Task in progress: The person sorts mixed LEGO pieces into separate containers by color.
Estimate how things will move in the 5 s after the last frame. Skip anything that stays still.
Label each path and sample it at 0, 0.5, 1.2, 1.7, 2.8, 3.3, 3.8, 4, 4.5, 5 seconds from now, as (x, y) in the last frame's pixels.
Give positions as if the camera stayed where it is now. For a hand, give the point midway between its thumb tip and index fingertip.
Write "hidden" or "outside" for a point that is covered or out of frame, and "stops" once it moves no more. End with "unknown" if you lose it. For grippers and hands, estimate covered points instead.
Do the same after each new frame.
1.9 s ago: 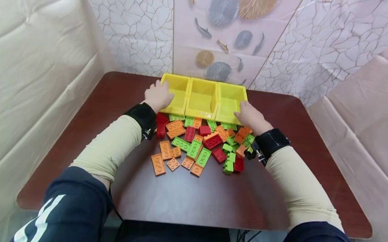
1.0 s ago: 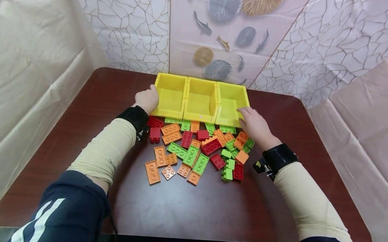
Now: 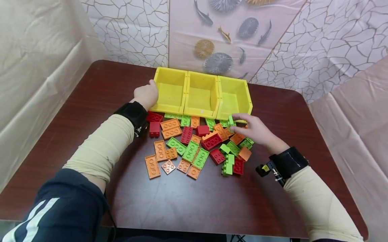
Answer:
small green LEGO plate: (232, 121) (228, 105) (227, 109) (226, 112) (226, 112) (226, 112) (226, 112) (226, 112) hidden hidden
small green LEGO plate: (233, 148) (233, 148) (233, 148) (233, 148) (231, 144) (236, 139) (229, 106) (227, 104) (226, 107) (227, 109)
right hand: (234, 122) (228, 105) (226, 110) (234, 113) (238, 152) (238, 136) (234, 109) (231, 107) (227, 109) (234, 108)

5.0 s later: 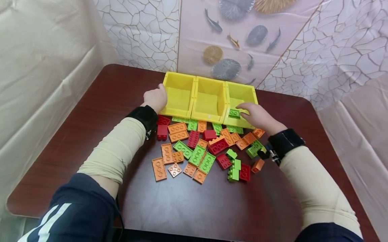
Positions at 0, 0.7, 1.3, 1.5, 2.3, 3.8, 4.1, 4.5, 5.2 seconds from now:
small green LEGO plate: (235, 130) (233, 129) (236, 133) (237, 128) (234, 107) hidden (235, 107) stops
small green LEGO plate: (257, 145) (257, 145) (257, 145) (257, 145) (257, 145) (257, 145) (257, 145) (257, 145) (269, 146)
right hand: (242, 113) (240, 134) (240, 137) (241, 132) (236, 107) (233, 114) (244, 110) (270, 138) (268, 146)

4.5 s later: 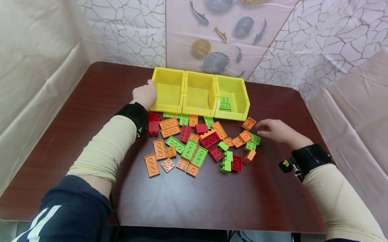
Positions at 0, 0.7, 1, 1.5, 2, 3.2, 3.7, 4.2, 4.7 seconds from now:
small green LEGO plate: (255, 139) (258, 136) (261, 132) (246, 113) (224, 92) (224, 95) stops
right hand: (260, 130) (258, 137) (265, 134) (255, 115) (230, 91) (219, 109) (214, 122) (213, 128) (212, 125)

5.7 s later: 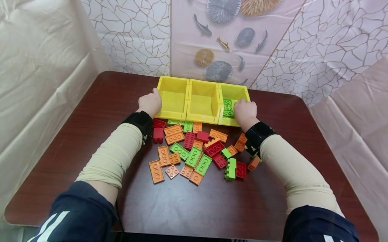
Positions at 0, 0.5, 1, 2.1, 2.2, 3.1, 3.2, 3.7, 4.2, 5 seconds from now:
long green LEGO plate: (193, 157) (193, 157) (193, 157) (201, 130) (212, 111) hidden hidden hidden (235, 105) (235, 105)

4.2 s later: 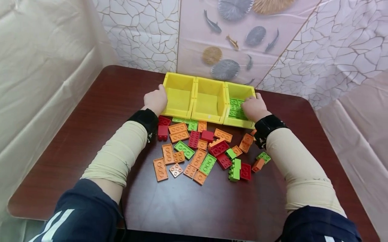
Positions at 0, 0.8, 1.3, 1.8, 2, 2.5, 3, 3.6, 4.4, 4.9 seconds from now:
long green LEGO plate: (207, 164) (207, 164) (207, 166) (209, 160) (220, 139) (236, 111) stops
right hand: (250, 110) (249, 151) (215, 167) (219, 162) (229, 145) (245, 117) (237, 117) (237, 118) (196, 141) (187, 150)

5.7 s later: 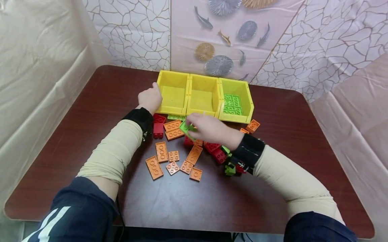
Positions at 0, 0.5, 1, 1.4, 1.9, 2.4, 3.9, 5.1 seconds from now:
long green LEGO plate: (189, 130) (231, 103) (230, 102) (228, 105) (228, 104) stops
small green LEGO plate: (188, 122) (188, 122) (188, 122) (188, 122) (188, 122) (188, 122) (185, 123) (208, 115)
right hand: (192, 131) (233, 104) (233, 103) (229, 105) (228, 106) (228, 104) (189, 124) (211, 116)

